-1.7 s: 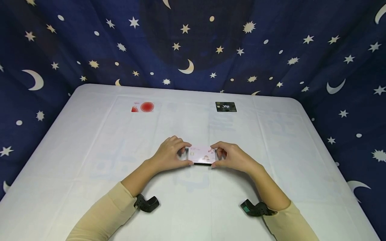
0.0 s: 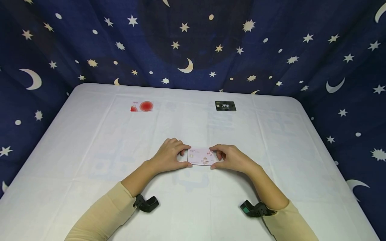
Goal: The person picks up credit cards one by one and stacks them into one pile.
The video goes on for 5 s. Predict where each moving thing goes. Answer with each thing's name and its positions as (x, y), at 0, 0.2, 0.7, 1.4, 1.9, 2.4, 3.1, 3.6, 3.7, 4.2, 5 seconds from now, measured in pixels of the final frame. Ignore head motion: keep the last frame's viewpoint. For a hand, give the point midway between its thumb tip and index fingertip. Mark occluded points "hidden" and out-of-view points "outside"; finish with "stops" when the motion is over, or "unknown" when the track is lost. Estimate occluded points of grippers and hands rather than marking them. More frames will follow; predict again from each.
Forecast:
pink patterned card: (201, 156) (202, 156) (201, 156) (194, 162) stops
white card with red circles: (142, 106) (142, 106) (142, 106) (142, 106) (142, 106) (142, 106) (142, 106) (142, 106) (142, 106) (143, 107) (149, 112)
left hand: (197, 157) (197, 157) (196, 157) (191, 141) (171, 126) (149, 116) (137, 112) (138, 111) (138, 111) (141, 113) (147, 119)
right hand: (216, 160) (217, 160) (217, 159) (216, 149) (207, 134) (192, 122) (172, 113) (160, 117) (158, 117) (155, 119) (163, 123)

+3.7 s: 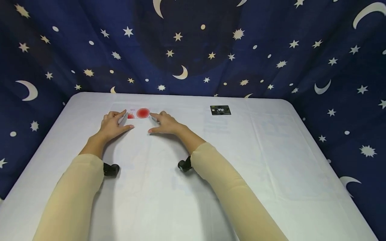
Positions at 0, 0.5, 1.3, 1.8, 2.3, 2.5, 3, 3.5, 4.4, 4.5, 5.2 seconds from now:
white card with red circles: (139, 113) (139, 113) (145, 118) (152, 119) (153, 120) (153, 119) (155, 121) (156, 122) stops
left hand: (135, 118) (138, 120) (144, 124) (150, 126) (151, 120) (151, 120) (153, 120) (154, 121) (154, 120) (154, 120) (158, 122)
right hand: (154, 123) (152, 125) (160, 128) (167, 129) (168, 120) (168, 119) (169, 119) (171, 121) stops

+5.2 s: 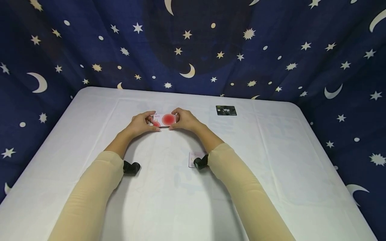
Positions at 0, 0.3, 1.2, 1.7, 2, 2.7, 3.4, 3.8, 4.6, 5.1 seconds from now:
white card with red circles: (165, 120) (165, 121) (172, 127) (178, 129) (182, 129) (192, 137) (201, 150) (203, 155) (203, 158) (203, 159)
left hand: (164, 120) (166, 123) (171, 128) (177, 130) (181, 131) (190, 139) (199, 151) (201, 157) (201, 160) (201, 160)
right hand: (177, 121) (178, 123) (186, 128) (192, 130) (196, 132) (206, 141) (215, 153) (217, 160) (216, 162) (215, 163)

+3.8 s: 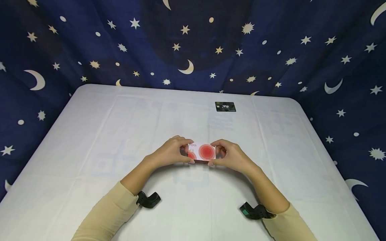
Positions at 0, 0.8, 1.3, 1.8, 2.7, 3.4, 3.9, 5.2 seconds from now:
right hand: (216, 156) (215, 159) (214, 159) (214, 160) (215, 160) (215, 161) (215, 161) (223, 146)

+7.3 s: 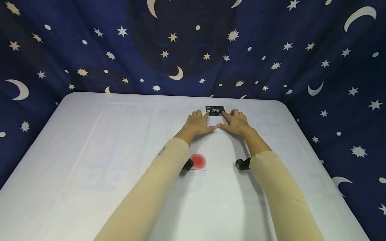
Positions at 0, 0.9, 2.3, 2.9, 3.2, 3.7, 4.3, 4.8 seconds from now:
black VIP card: (215, 111) (212, 116) (208, 120) (208, 124) (208, 124) (209, 124) (208, 124) (204, 127)
left hand: (218, 121) (213, 123) (207, 120) (206, 122) (205, 123) (206, 122) (207, 123) (203, 127)
right hand: (227, 118) (225, 123) (222, 120) (223, 123) (223, 124) (224, 124) (222, 125) (219, 129)

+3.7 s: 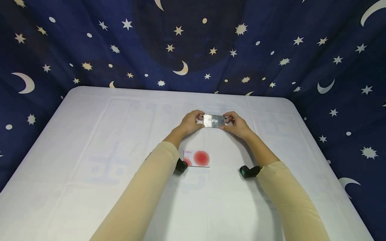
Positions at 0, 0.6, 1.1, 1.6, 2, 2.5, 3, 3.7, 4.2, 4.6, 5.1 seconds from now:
black VIP card: (214, 121) (213, 121) (209, 124) (207, 126) (204, 127) (203, 130) (201, 134) (201, 145) (199, 149) (198, 152) (197, 155)
left hand: (211, 119) (212, 120) (208, 124) (206, 125) (204, 127) (202, 130) (200, 136) (199, 147) (197, 151) (196, 155) (196, 156)
right hand: (229, 121) (227, 122) (223, 127) (221, 129) (220, 130) (219, 132) (218, 137) (218, 149) (216, 153) (215, 156) (214, 159)

